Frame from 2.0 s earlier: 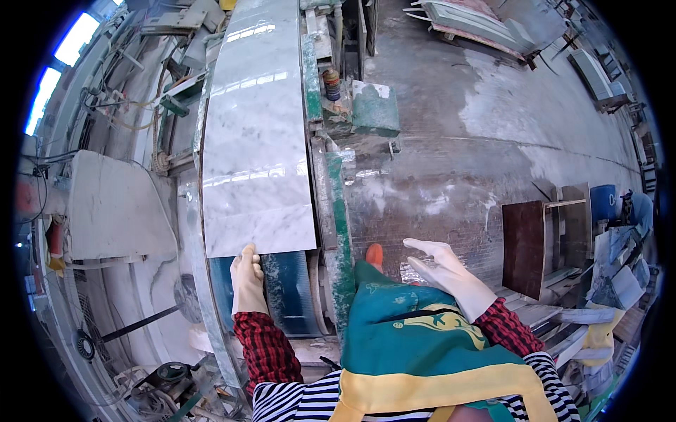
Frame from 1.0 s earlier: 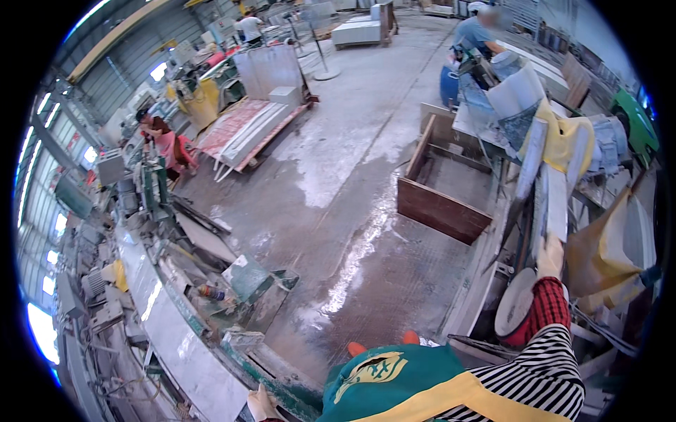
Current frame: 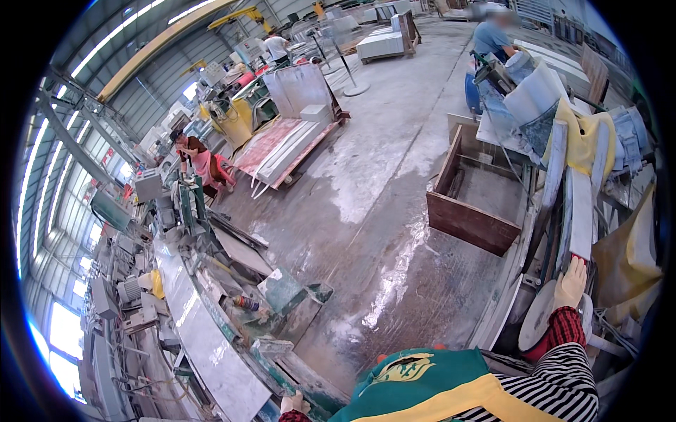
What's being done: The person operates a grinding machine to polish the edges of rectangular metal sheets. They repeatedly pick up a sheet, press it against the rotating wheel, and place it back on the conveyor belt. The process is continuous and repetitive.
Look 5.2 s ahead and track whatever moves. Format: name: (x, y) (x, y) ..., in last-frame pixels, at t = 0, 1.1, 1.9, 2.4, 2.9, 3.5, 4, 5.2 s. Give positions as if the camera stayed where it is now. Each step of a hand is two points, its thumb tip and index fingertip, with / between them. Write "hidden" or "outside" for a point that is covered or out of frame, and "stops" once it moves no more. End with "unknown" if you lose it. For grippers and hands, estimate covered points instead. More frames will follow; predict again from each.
white rectangular marble tile: (581, 219) (581, 219) (581, 219) (581, 219) (581, 219) (581, 219) (581, 219) (489, 260)
left hand: (298, 390)/(299, 397) (284, 389)/(287, 395) (288, 385)/(291, 392) (288, 387)/(290, 391) (287, 388)/(288, 392) (285, 388)/(288, 394) (280, 391)/(287, 402) (331, 338)/(344, 333)
right hand: (565, 275)/(577, 256) (563, 284)/(577, 266) (564, 290)/(576, 273) (564, 293)/(575, 277) (561, 299)/(573, 283) (559, 306)/(571, 290) (549, 311)/(566, 295) (499, 309)/(510, 274)

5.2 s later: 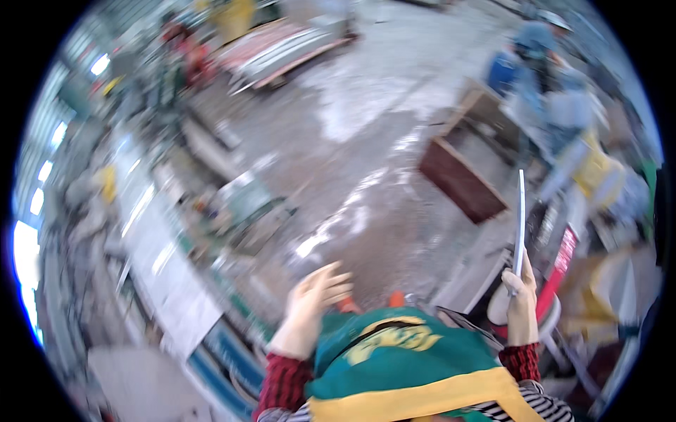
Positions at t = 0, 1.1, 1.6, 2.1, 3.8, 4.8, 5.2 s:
white rectangular marble tile: (520, 227) (213, 357) (212, 351) (209, 347) (196, 335) stops
left hand: (327, 270)/(337, 265) (225, 367)/(224, 367) (223, 360)/(223, 359) (219, 357)/(216, 356) (247, 340)/(230, 335) (261, 343)/(238, 344) (259, 338)/(232, 345)
right hand: (507, 277)/(517, 247) (258, 327)/(237, 313) (280, 304)/(264, 289) (281, 302)/(269, 289) (551, 251)/(563, 241) (545, 266)/(561, 254) (544, 271)/(560, 257)

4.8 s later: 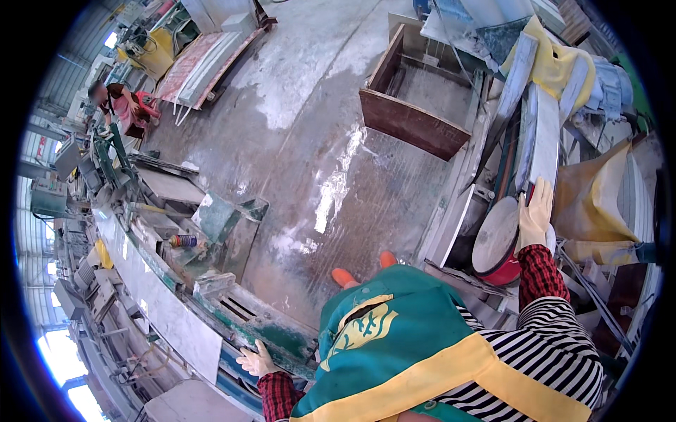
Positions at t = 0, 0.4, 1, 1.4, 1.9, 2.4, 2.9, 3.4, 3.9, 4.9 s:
white rectangular marble tile: (545, 151) (545, 151) (545, 151) (545, 151) (545, 151) (550, 176) (535, 169) (389, 201) (168, 359) (203, 363)
left hand: (258, 341)/(241, 348) (253, 338)/(235, 350) (249, 337)/(225, 346) (246, 335)/(223, 345) (245, 332)/(221, 344) (236, 338)/(225, 343) (224, 343)/(209, 343) (228, 286)/(234, 274) (215, 347)/(207, 338) (230, 364)/(228, 363)
right hand: (526, 195)/(541, 177) (526, 201)/(541, 182) (521, 204)/(540, 190) (521, 208)/(539, 195) (519, 214)/(537, 202) (527, 203)/(547, 198) (521, 210)/(547, 191) (463, 205)/(478, 173) (234, 341)/(201, 340) (254, 311)/(240, 303)

